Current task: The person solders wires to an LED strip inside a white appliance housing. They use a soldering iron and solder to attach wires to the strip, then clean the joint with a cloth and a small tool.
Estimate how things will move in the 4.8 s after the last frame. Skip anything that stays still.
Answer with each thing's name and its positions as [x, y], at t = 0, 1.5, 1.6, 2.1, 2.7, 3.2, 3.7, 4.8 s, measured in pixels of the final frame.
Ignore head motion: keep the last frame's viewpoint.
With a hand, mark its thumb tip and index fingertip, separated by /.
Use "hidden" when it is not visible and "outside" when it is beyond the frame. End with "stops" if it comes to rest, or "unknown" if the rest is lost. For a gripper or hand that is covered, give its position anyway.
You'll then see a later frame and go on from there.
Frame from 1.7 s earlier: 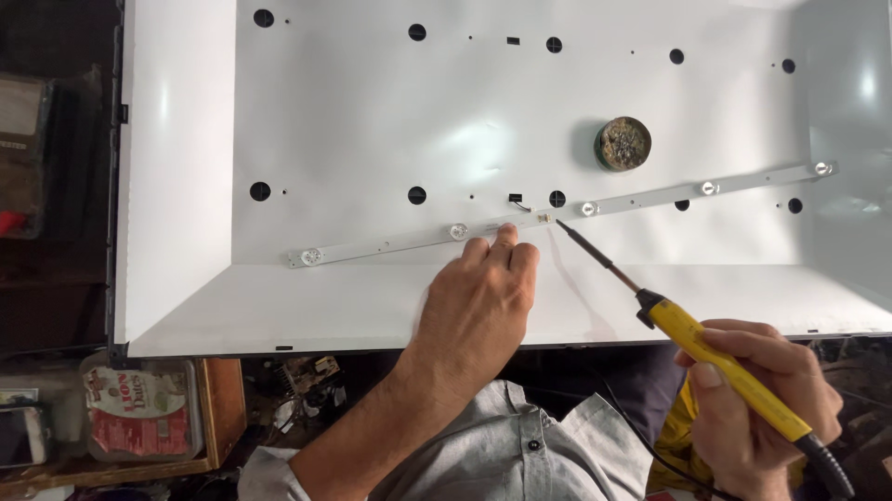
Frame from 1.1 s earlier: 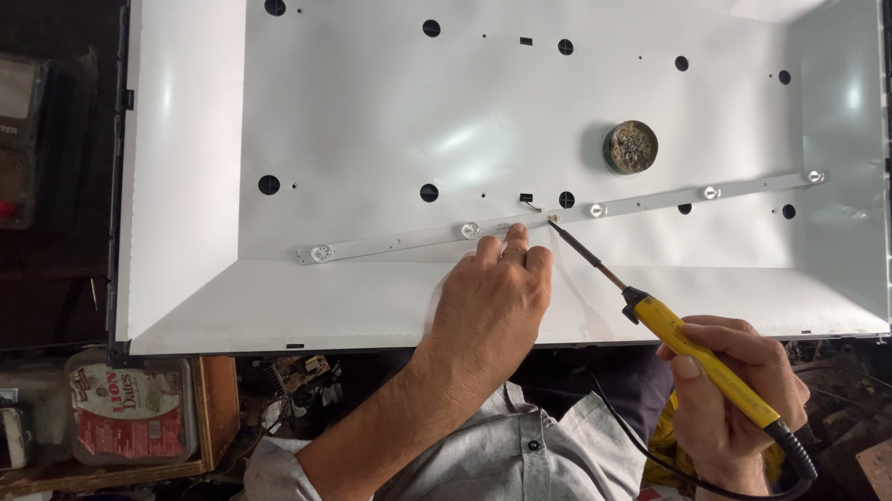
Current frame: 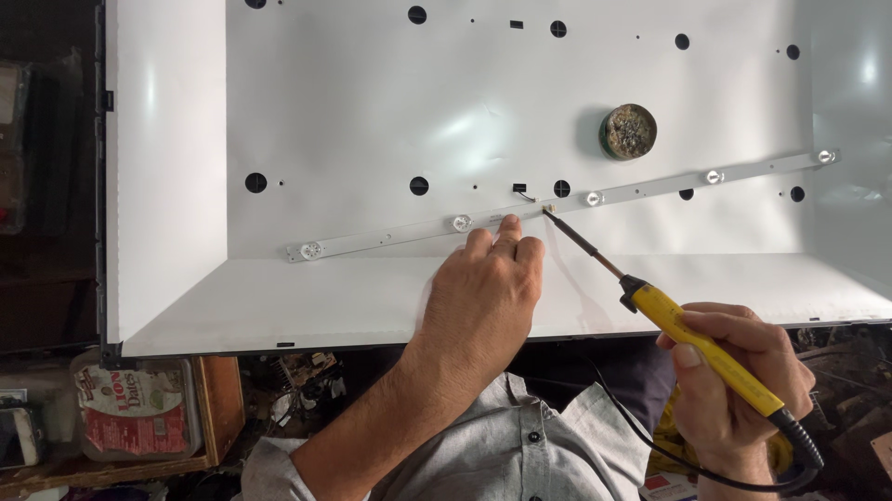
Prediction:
yellow soldering iron: [666, 315] [666, 312] [666, 312] [665, 313] [706, 306] [690, 308] [677, 311] [668, 307]
left hand: [509, 270]/[511, 257] [505, 270]/[511, 256] [504, 270]/[509, 258] [506, 269]/[509, 259] [516, 262]/[517, 251] [524, 211]/[509, 221] [521, 219]/[509, 226] [526, 222]/[514, 227]
right hand: [688, 323]/[700, 314] [687, 318]/[698, 312] [690, 321]/[701, 314] [689, 320]/[700, 311] [742, 324]/[749, 313] [724, 323]/[732, 317] [709, 321]/[714, 312] [698, 317]/[705, 308]

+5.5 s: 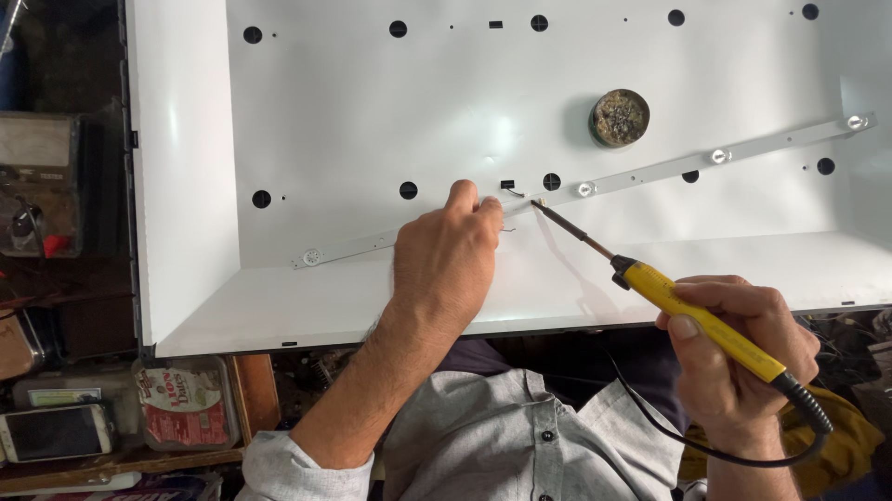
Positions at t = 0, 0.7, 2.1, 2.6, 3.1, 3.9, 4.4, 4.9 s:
yellow soldering iron: [658, 289] [693, 328] [670, 319] [645, 315] stops
right hand: [687, 298]/[697, 291] [728, 356]/[736, 335] [690, 336]/[703, 317] [664, 329]/[682, 314] stops

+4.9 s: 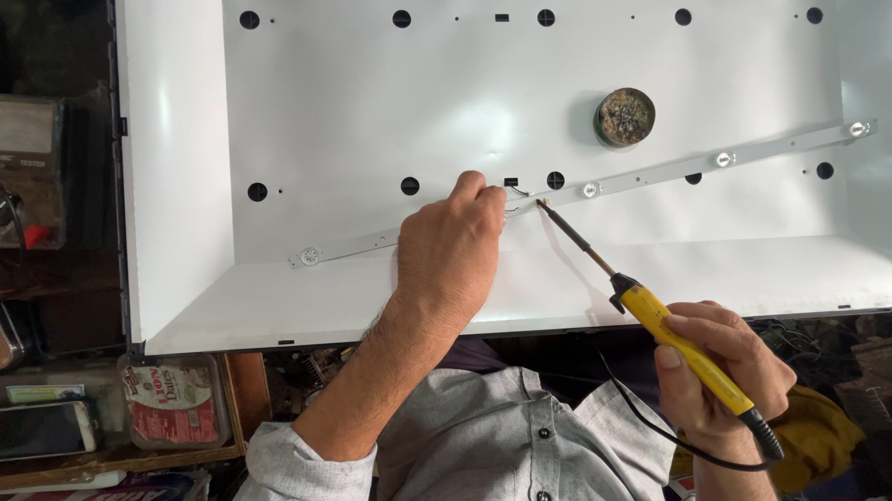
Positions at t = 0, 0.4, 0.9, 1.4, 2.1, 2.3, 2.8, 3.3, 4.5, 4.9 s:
yellow soldering iron: [651, 312] [652, 315] [653, 313] [667, 320] [660, 314] [693, 311] [663, 312] [698, 305] [685, 312] [664, 311]
right hand: [669, 329]/[686, 315] [671, 330]/[686, 315] [670, 328]/[686, 315] [691, 343]/[704, 323] [699, 327]/[703, 316] [729, 331]/[735, 318] [693, 330]/[701, 316] [735, 324]/[744, 312] [716, 335]/[721, 312] [688, 330]/[699, 311]

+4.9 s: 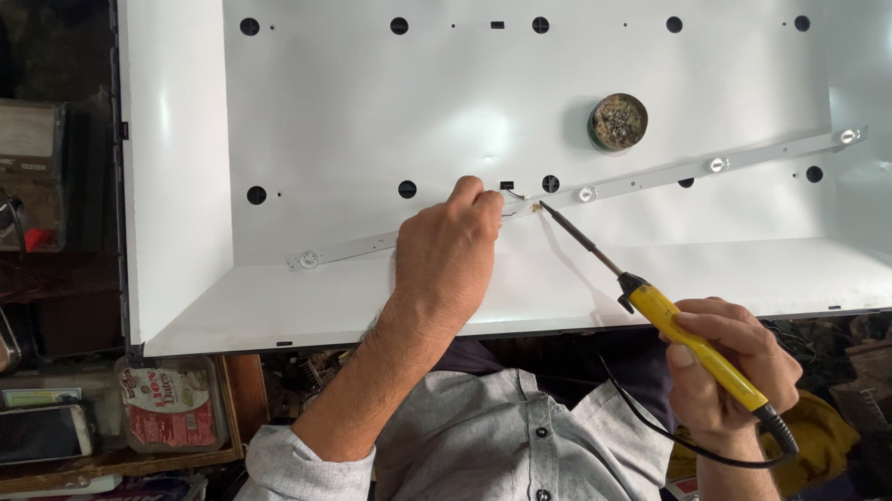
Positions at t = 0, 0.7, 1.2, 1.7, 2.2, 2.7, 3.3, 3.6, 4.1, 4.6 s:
yellow soldering iron: [661, 312] [659, 302] [677, 272] outside outside outside outside outside [741, 237] outside
white LED strip: [539, 206] [539, 206] [539, 206] [539, 206] [539, 206] [539, 206] [533, 201] [568, 194] [414, 209] [473, 180]
piece of solder wire: [506, 214] [506, 215] [505, 214] [478, 198] [450, 181] [421, 164] [387, 130] stops
left hand: [481, 217]/[481, 216] [482, 220]/[481, 220] [482, 217]/[477, 227] [495, 346]/[471, 301] [482, 410]/[490, 389] [435, 185]/[421, 152] [448, 222]/[437, 204] [462, 227]/[462, 195] [344, 340]/[354, 307] [393, 316]/[416, 256]
right hand: [684, 330]/[694, 312] [687, 313]/[695, 301] [720, 286]/[722, 275] [878, 371]/[859, 357] outside outside/[858, 463] outside outside [756, 279]/[763, 242] outside

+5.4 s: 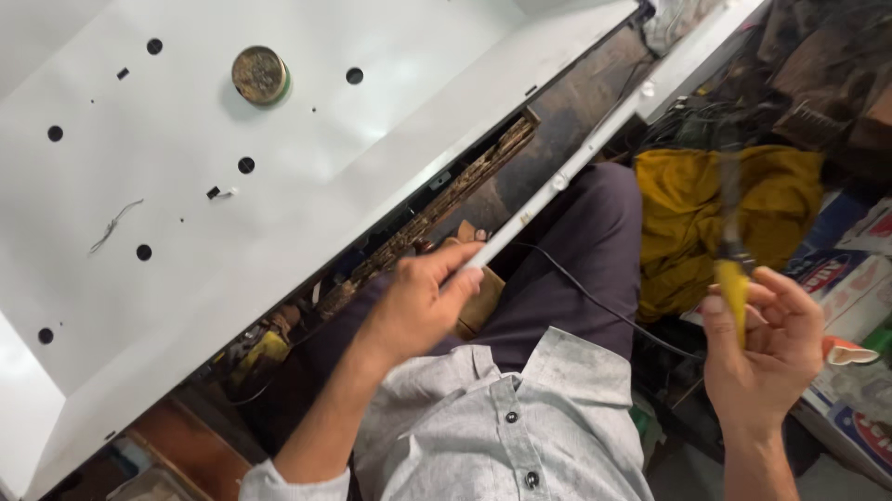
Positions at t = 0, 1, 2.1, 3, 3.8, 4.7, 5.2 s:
yellow soldering iron: [732, 283] [606, 259] [595, 252] [610, 253] [712, 221] [597, 262] [589, 259]
white LED strip: [527, 216] [498, 170] [497, 170] [497, 170] [502, 170] [512, 162] [511, 164]
left hand: [476, 276]/[483, 253] [456, 221]/[463, 195] [452, 221]/[461, 195] [452, 218]/[461, 195] [457, 217]/[466, 194] [471, 212]/[471, 191] [470, 212]/[473, 193]
right hand: [721, 303]/[749, 281] [612, 282]/[617, 258] [602, 275]/[606, 252] [620, 280]/[626, 251] [701, 271]/[719, 247] [604, 278]/[611, 256] [598, 277]/[602, 253]

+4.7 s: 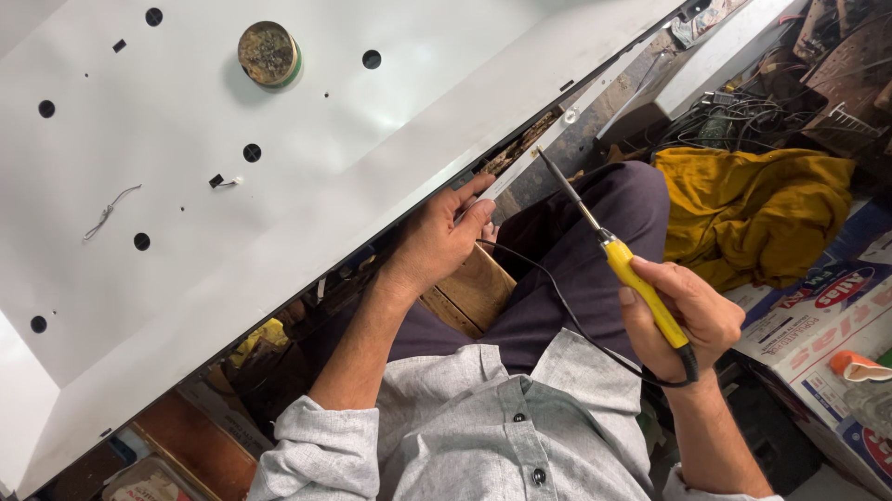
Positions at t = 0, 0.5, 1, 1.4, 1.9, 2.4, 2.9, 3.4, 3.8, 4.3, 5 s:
right hand: [631, 280]/[641, 257] [625, 278]/[631, 254] [617, 280]/[622, 257] [634, 283]/[653, 262] [622, 279]/[631, 259] [619, 279]/[628, 260] [619, 277]/[628, 259] [618, 277]/[629, 259] [632, 279]/[644, 259] [621, 279]/[631, 260] [625, 278]/[635, 259]

